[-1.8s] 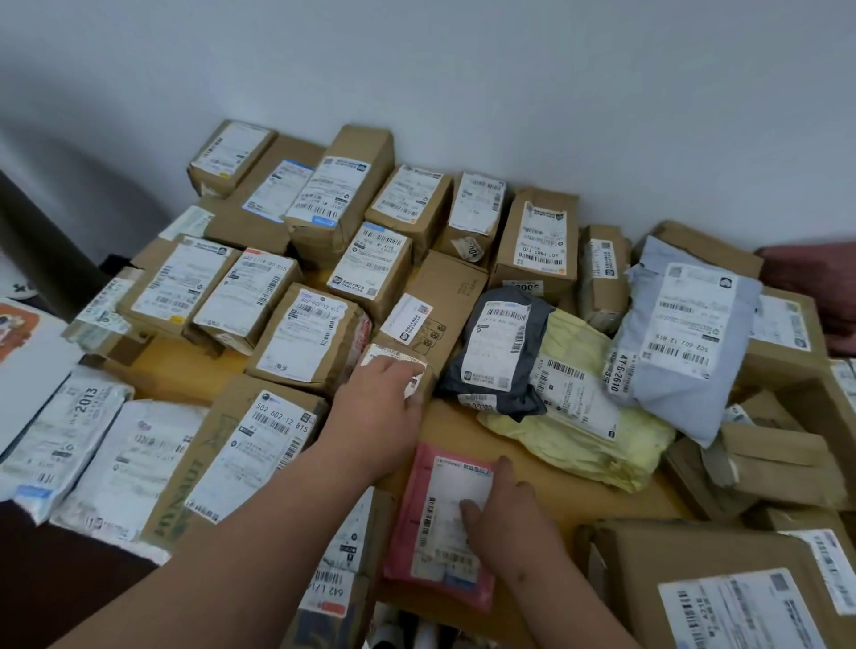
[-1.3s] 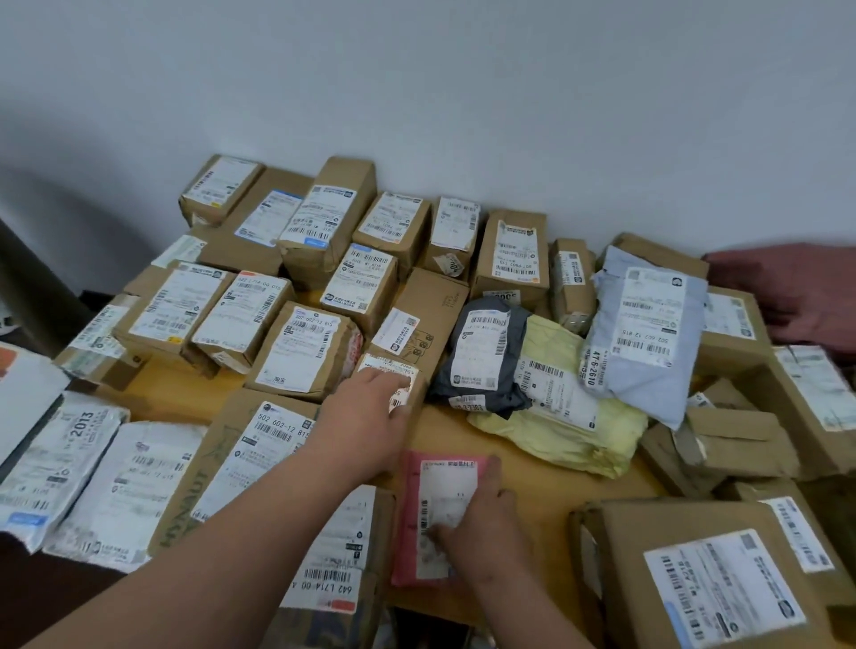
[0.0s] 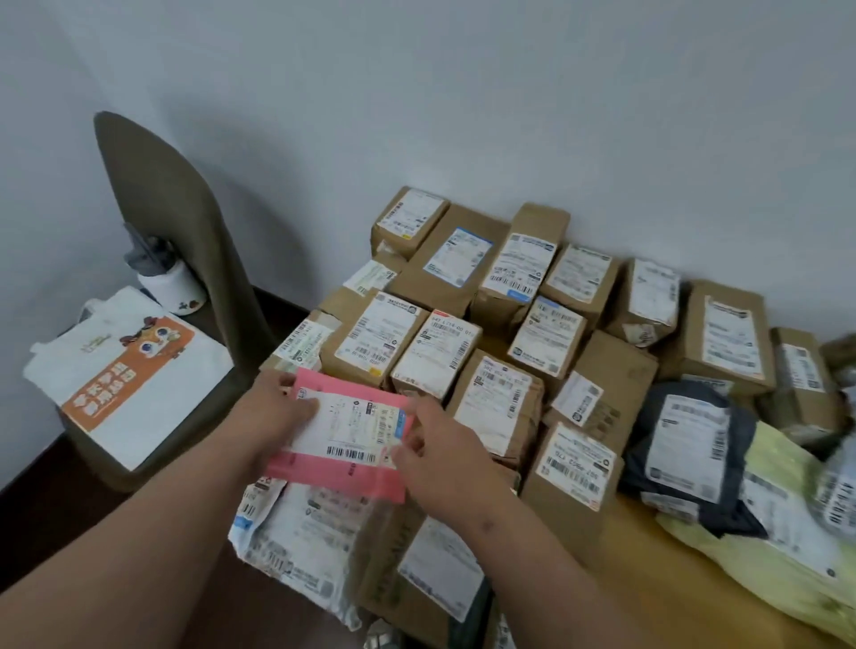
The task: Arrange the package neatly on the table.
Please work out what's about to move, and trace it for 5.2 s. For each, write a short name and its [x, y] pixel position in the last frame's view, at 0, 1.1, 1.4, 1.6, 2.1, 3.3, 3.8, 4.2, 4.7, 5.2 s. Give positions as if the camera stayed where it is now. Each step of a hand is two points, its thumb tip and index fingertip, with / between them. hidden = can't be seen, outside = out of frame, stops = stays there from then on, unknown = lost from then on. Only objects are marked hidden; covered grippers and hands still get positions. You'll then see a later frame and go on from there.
pink mailer bag: [342, 435] [373, 451] [357, 436] [353, 437] [359, 433] [373, 427] [373, 433] [379, 430] [372, 433] [371, 435]
left hand: [318, 400]/[304, 382] [373, 371]/[377, 359] [329, 435]/[315, 396] [326, 488]/[293, 417] [320, 513]/[289, 431] [337, 513]/[329, 450] [327, 520]/[315, 447] [327, 506]/[298, 432] [333, 507]/[297, 425] [329, 501]/[304, 435]
right hand: [395, 438]/[393, 406] [395, 467]/[400, 438] [368, 488]/[367, 458] [343, 489]/[342, 459] [359, 482]/[351, 453] [369, 475]/[371, 422] [367, 477]/[374, 426] [372, 486]/[383, 426] [362, 483]/[368, 439] [338, 520]/[341, 480]

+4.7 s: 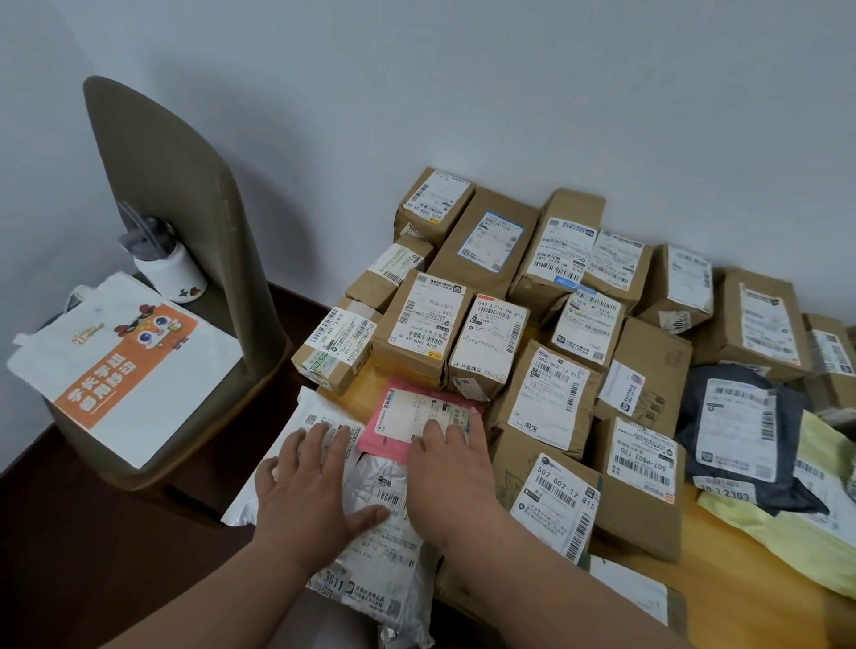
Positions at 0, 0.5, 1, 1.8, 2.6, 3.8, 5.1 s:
large cardboard box with blue-edged label: outside outside outside outside outside outside [713, 647]
left hand: [391, 502]/[343, 418] [392, 497]/[348, 428] [395, 499]/[370, 452] [408, 483]/[414, 407] [559, 498]/[551, 435] outside outside
right hand: [420, 476]/[418, 431] [401, 516]/[396, 474] [395, 529]/[397, 484] [416, 503]/[411, 472] outside/[684, 586] outside outside

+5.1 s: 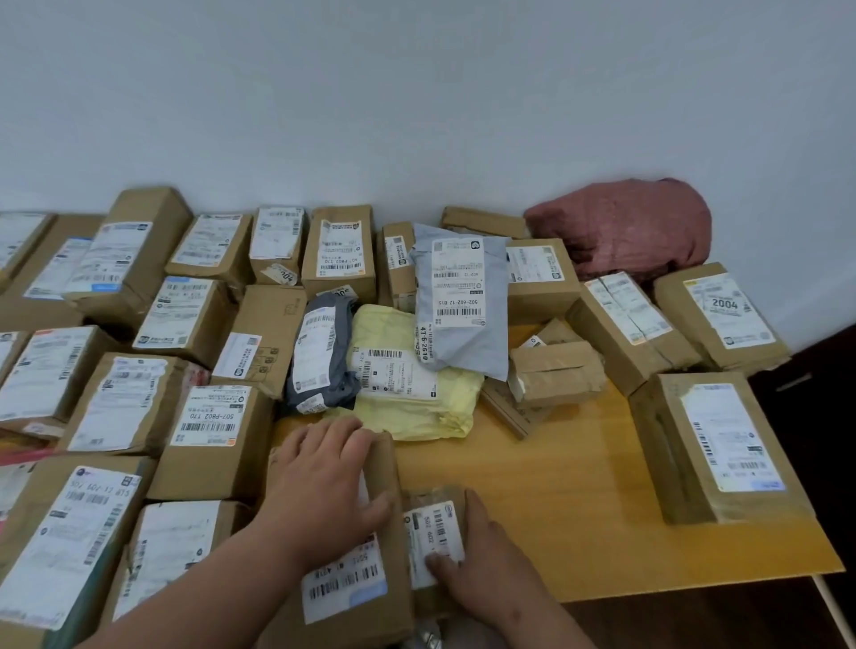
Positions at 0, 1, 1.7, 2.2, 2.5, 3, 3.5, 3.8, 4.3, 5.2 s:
large cardboard box with blue-edged label: [337, 542] [285, 524] stops
small cardboard box: [435, 546] [430, 473] stops
small oblong box with full-face label: [555, 373] [548, 383] [483, 486] [488, 534] [479, 538] stops
flat printed cardboard box: [522, 395] [522, 395] [522, 395] [522, 395] [540, 372] [563, 405] [559, 406] [557, 407] [592, 422] [550, 429]
light grey-blue mailer bag: [460, 300] [460, 300] [460, 300] [460, 300] [460, 300] [460, 300] [460, 300] [460, 300] [460, 300] [480, 310]
left hand: [396, 492]/[381, 435] [411, 486]/[413, 469] [481, 465]/[466, 417] [457, 487]/[457, 464] [461, 444]/[473, 412] [540, 405]/[539, 421] [554, 402]/[568, 391] [534, 421]/[531, 402] [534, 424]/[529, 411] [451, 327]/[444, 329]
right hand: [426, 548]/[473, 481] [535, 406]/[538, 337] [517, 436]/[513, 431] [491, 497]/[475, 449] [491, 419]/[525, 359] [540, 446]/[551, 415] [563, 418]/[589, 376] [539, 423]/[570, 371] [557, 430]/[583, 366] [497, 322]/[506, 310]

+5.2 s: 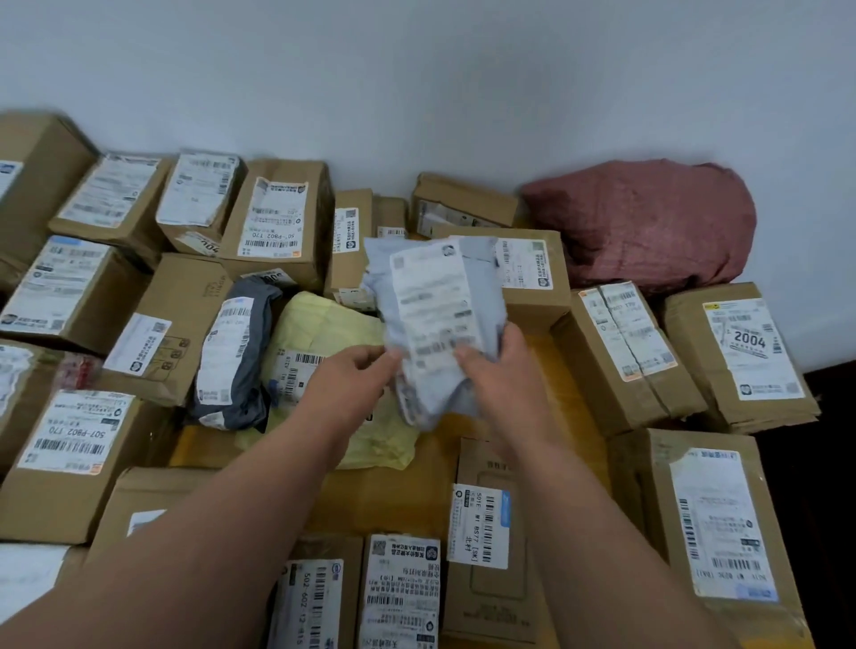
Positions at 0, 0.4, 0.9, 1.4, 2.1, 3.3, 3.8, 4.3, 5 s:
flat printed cardboard box: [492, 542] [492, 542] [492, 542] [492, 542] [492, 542] [488, 567] [468, 552] stops
light grey-blue mailer bag: [439, 321] [527, 426] [523, 418] [524, 414] [527, 414] [485, 387] stops
yellow mailer bag: [334, 381] [362, 384] [366, 403] [365, 400] [404, 419] [375, 399] stops
taped cardboard box with large label: [709, 533] [709, 533] [709, 533] [709, 533] [709, 533] [709, 533] [702, 530] [614, 563] [603, 513]
cardboard box with split label: [629, 352] [629, 352] [629, 352] [629, 352] [629, 352] [629, 352] [629, 352] [629, 352] [602, 385]
left hand: [393, 346]/[390, 342] [373, 377]/[391, 310] [391, 391]/[398, 338] [381, 454]/[459, 364] [434, 369]/[369, 301] [419, 458]/[470, 414] [458, 449]/[501, 402] [498, 441]/[515, 392] [633, 417]/[644, 388]
right hand: [454, 344]/[470, 327] [539, 418]/[583, 402] [534, 412]/[576, 390] [539, 411]/[574, 391] [552, 420]/[571, 393] [453, 535]/[540, 466] [644, 467]/[709, 435] [613, 451]/[654, 418] [687, 376]/[707, 346]

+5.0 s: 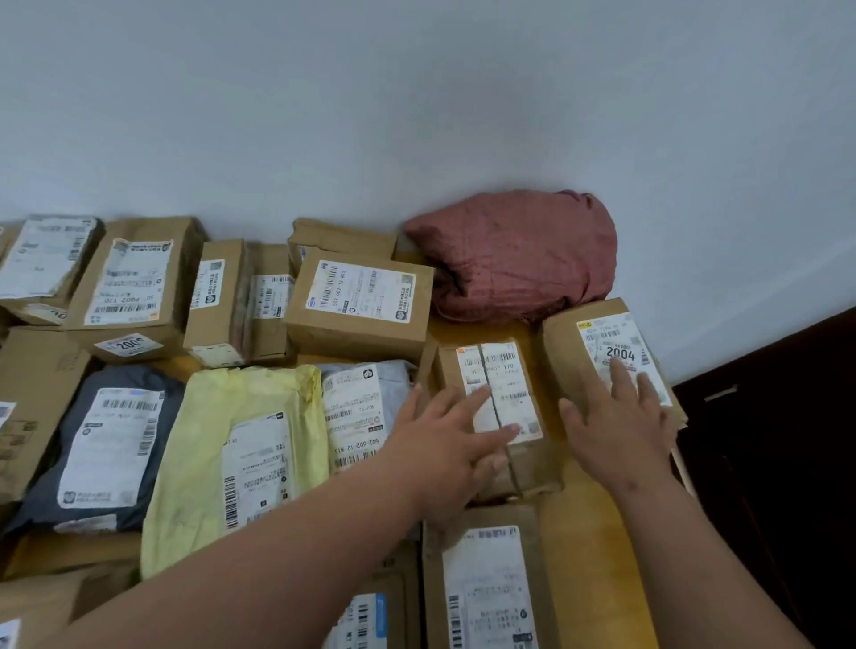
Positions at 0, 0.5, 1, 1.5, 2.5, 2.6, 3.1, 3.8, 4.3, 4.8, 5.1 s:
cardboard box with split label: [491, 415] [504, 420] [504, 399] stops
cardboard box marked 2004: [611, 364] [605, 420] [602, 398] stops
wide cardboard box: [360, 302] [360, 302] [360, 297] [380, 312] [380, 312] [382, 309] [390, 319] stops
slim cardboard box with blue-edged label: [342, 241] [342, 241] [342, 241] [337, 245] [373, 253] stops
narrow cardboard box with wraparound label: [218, 301] [218, 301] [218, 301] [218, 301] [224, 280] [221, 285] [247, 269] [233, 252] [290, 291] [648, 545] outside
small flat cardboard box: [270, 300] [270, 300] [270, 300] [270, 300] [270, 300] [270, 300] [223, 267] [251, 301] stops
left hand: [502, 451]/[517, 417] [537, 436]/[523, 431] [352, 342]/[307, 295] [314, 289]/[295, 266] [249, 290]/[237, 259] [247, 300]/[237, 255] [258, 281]/[226, 240] [195, 307]/[190, 280] [297, 334]/[290, 296] [614, 537]/[580, 496] outside/[653, 577]
right hand: [562, 399]/[581, 365] [563, 418]/[576, 384] [390, 342]/[387, 263] [357, 252]/[362, 231] [273, 296]/[285, 278] [303, 307]/[315, 294] [227, 255]/[259, 238] [232, 255]/[266, 220] [301, 294]/[335, 250] [630, 533]/[648, 460] outside/[686, 600]

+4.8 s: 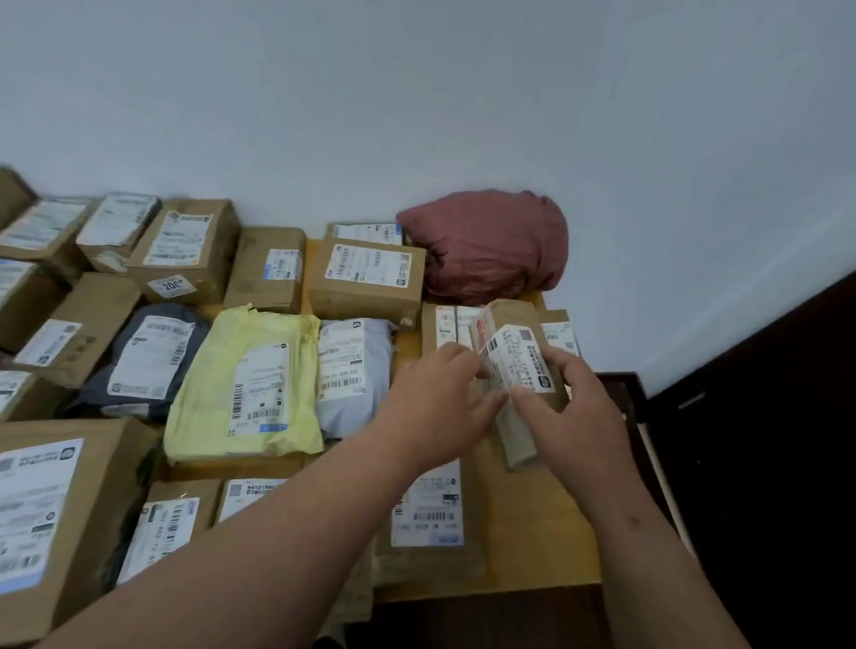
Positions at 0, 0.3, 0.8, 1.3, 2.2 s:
narrow cardboard box with wraparound label: [519, 375] [575, 513] [523, 514] [512, 544] [547, 510]
left hand: [507, 387]/[492, 371] [559, 499]/[549, 442] [466, 477]/[476, 425] [330, 388]/[336, 336] [502, 590]/[538, 541]
right hand: [518, 383]/[538, 341] [560, 506]/[575, 463] [519, 505]/[527, 472] [524, 406]/[510, 398] [556, 558]/[558, 509]

